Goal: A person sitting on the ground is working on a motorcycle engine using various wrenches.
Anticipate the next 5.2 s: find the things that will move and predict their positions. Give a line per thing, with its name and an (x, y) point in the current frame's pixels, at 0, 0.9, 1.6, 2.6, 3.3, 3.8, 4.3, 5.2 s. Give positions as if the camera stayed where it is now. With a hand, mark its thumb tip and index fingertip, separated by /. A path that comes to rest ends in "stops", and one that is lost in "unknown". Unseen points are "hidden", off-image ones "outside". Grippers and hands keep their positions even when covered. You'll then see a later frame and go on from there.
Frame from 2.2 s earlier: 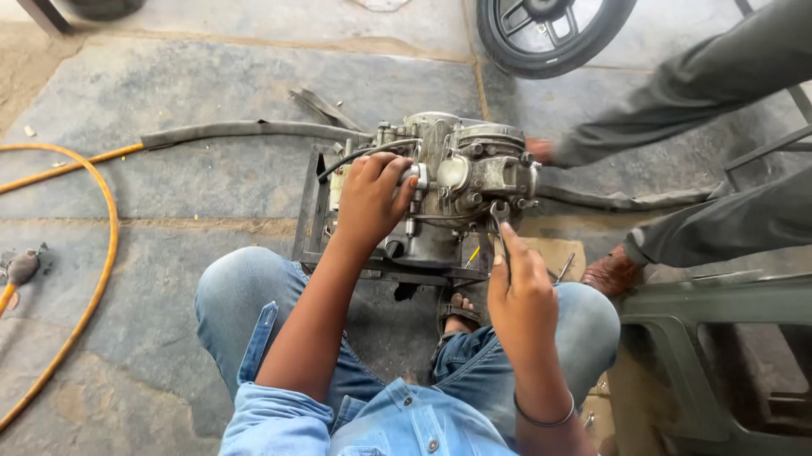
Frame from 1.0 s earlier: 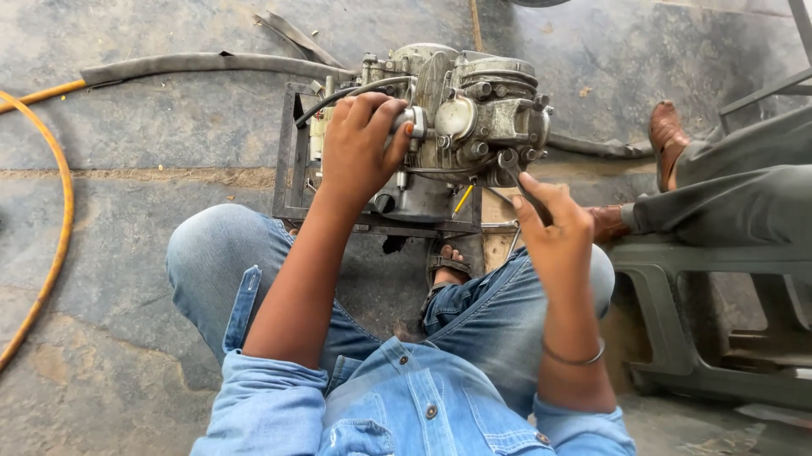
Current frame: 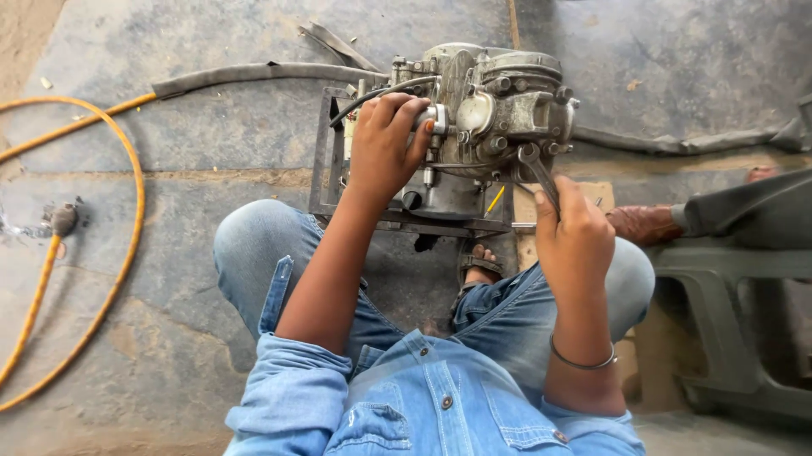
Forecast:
steel open-ended wrench: (544, 181) (676, 216) (548, 207) (547, 223) (563, 212) (572, 198) (560, 188) (558, 193)
motorcycle engine on metal stand: (452, 129) (452, 129) (452, 129) (442, 141) (439, 148) (446, 143) (431, 149) (416, 142)
left hand: (429, 122)/(424, 99) (458, 162)/(452, 122) (480, 180)/(480, 156) (531, 213)/(532, 163) (531, 194)/(545, 158) (540, 175)/(538, 116) (538, 156)/(519, 104) (534, 158)/(523, 106)
right hand: (539, 195)/(555, 180) (688, 199)/(665, 186) (532, 210)/(537, 206) (520, 254)/(551, 214) (614, 232)/(585, 222) (641, 215)/(614, 211) (670, 240)/(616, 227) (652, 243)/(605, 206)

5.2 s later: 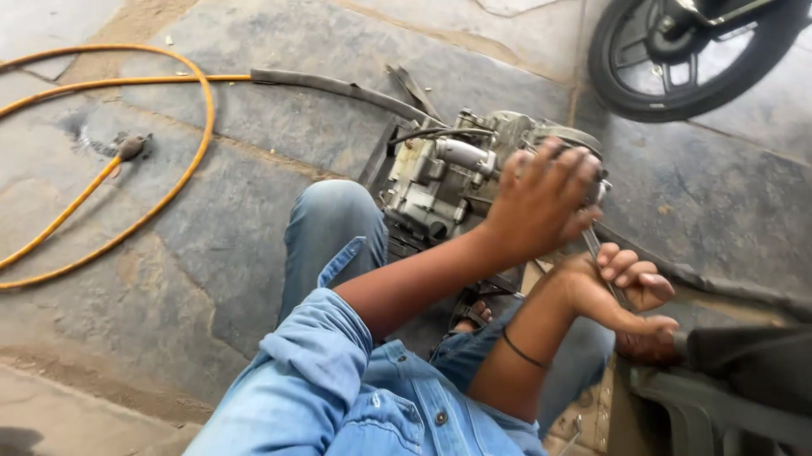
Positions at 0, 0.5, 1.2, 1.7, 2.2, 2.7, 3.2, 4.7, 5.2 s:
steel open-ended wrench: (601, 263) (592, 276) (599, 278) (588, 260) (587, 268) (628, 253) (625, 243) (589, 248) (584, 256)
left hand: (595, 222)/(601, 175) (620, 252)/(594, 221) (644, 258)/(610, 212) (648, 256)/(609, 222) (641, 245)/(608, 232) (639, 244)/(607, 228) (626, 148)/(600, 134) (626, 156)/(597, 149) (573, 264)/(577, 237)
right hand: (678, 335)/(642, 287) (661, 316)/(641, 280) (593, 272)/(615, 272) (577, 248)/(589, 259) (580, 251)/(589, 271) (608, 236)/(624, 256) (612, 248)/(628, 249) (589, 248)/(595, 258) (596, 266)/(590, 256)

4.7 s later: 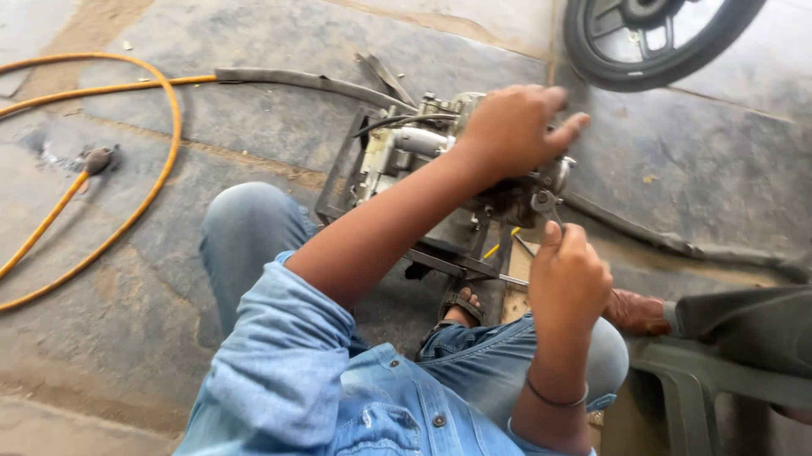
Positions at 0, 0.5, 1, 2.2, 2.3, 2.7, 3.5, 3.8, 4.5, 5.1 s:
steel open-ended wrench: (553, 223) (550, 233) (577, 253) (574, 250) (571, 256) (571, 257) (565, 247) (570, 252) (576, 259) (558, 246)
left hand: (580, 121)/(552, 116) (537, 242)/(539, 214) (551, 250)/(541, 219) (548, 227)/(541, 211) (543, 234)/(544, 212) (535, 247)/(546, 210) (553, 220)/(543, 207) (551, 242)/(542, 210) (557, 248)/(541, 214) (547, 253)/(536, 217)
right hand: (551, 224)/(561, 233) (564, 242)/(560, 231) (712, 282)/(651, 208) (746, 288)/(704, 188) (776, 304)/(702, 195) (722, 296)/(651, 195) (699, 306)/(621, 208) (702, 326)/(623, 229) outside/(783, 240) (521, 254)/(571, 196)

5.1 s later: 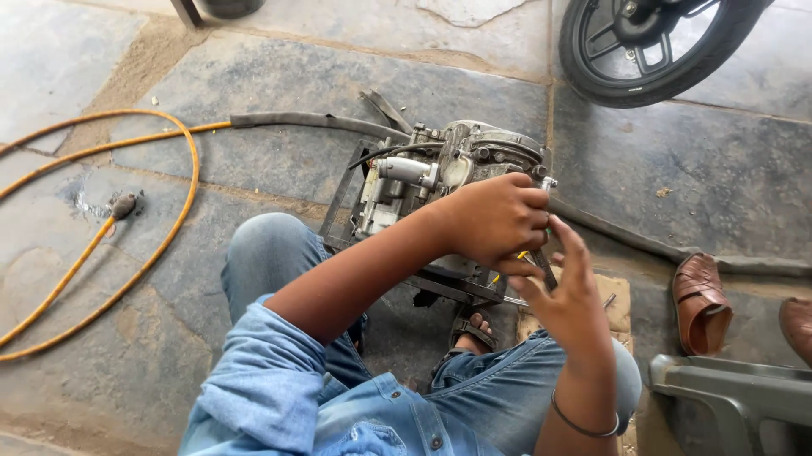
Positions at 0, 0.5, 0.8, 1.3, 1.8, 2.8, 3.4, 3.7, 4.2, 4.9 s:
steel open-ended wrench: (546, 270) (537, 271) (528, 267) (535, 286) (463, 272) (460, 280) (516, 177) (516, 158) (496, 175) (444, 209)
motorcycle engine on metal stand: (447, 190) (447, 190) (447, 190) (447, 190) (445, 190) (428, 182) (426, 177) (417, 182) (410, 185) (419, 185)
left hand: (535, 277)/(522, 242) (532, 256)/(516, 241) (527, 243)/(519, 222) (386, 136)/(378, 132) (393, 136)/(392, 159) (428, 197)/(431, 175) (431, 193)/(441, 178) (443, 201)/(447, 177) (443, 194)/(446, 175) (443, 198)/(449, 183)
right hand: (510, 279)/(557, 219) (518, 265)/(538, 247) (513, 268)/(529, 247) (521, 299)/(533, 268) (455, 276)/(463, 253) (449, 283)/(447, 266) (529, 166)/(542, 157) (527, 147)/(552, 132) (496, 177)/(541, 140) (483, 245)/(470, 241)

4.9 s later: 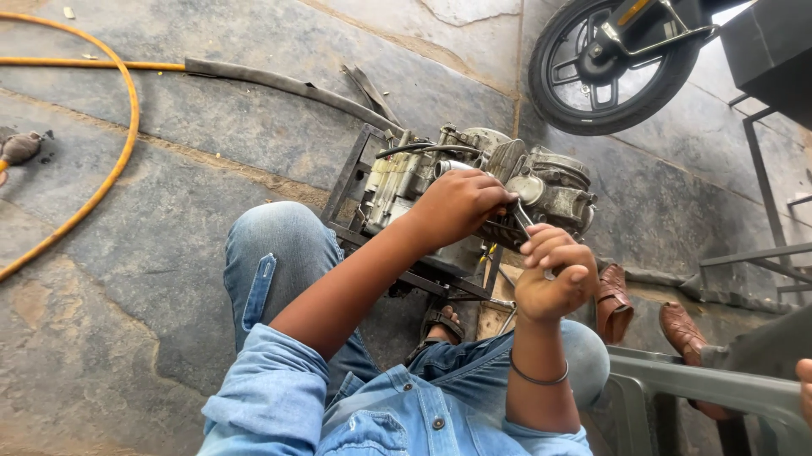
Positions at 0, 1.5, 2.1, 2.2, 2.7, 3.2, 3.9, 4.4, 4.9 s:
steel open-ended wrench: (533, 232) (544, 224) (537, 222) (546, 213) (555, 195) (543, 222) (488, 241) (521, 310) (551, 370)
left hand: (503, 212)/(510, 198) (500, 213)/(509, 196) (492, 214)/(509, 196) (491, 215)/(509, 196) (492, 218)/(511, 196) (487, 219)/(509, 198) (479, 218)/(505, 198) (465, 230)/(482, 223) unknown
right hand: (585, 276)/(550, 264) (631, 233)/(593, 252) (597, 230)/(565, 248) (614, 199)/(576, 221) (657, 146)/(618, 173) (623, 237)/(585, 243) (463, 264)/(461, 264) (436, 310)/(440, 317) (525, 359)/(526, 354)

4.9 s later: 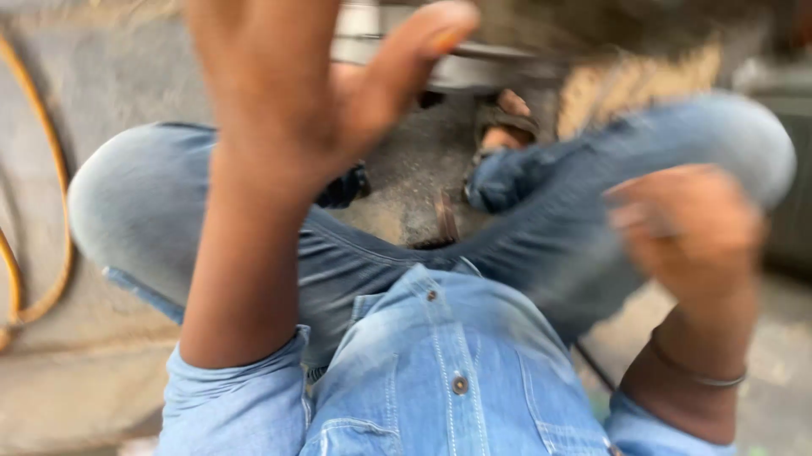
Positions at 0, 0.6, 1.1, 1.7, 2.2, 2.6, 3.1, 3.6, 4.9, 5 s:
steel open-ended wrench: (660, 225) (485, 227) hidden hidden hidden hidden hidden hidden hidden hidden
steel open-ended wrench: hidden hidden (506, 210) outside outside (618, 40) (530, 136) (537, 142) hidden outside
right hand: (607, 213)/(612, 201) (492, 236)/(501, 240) (498, 213)/(500, 217) outside unknown

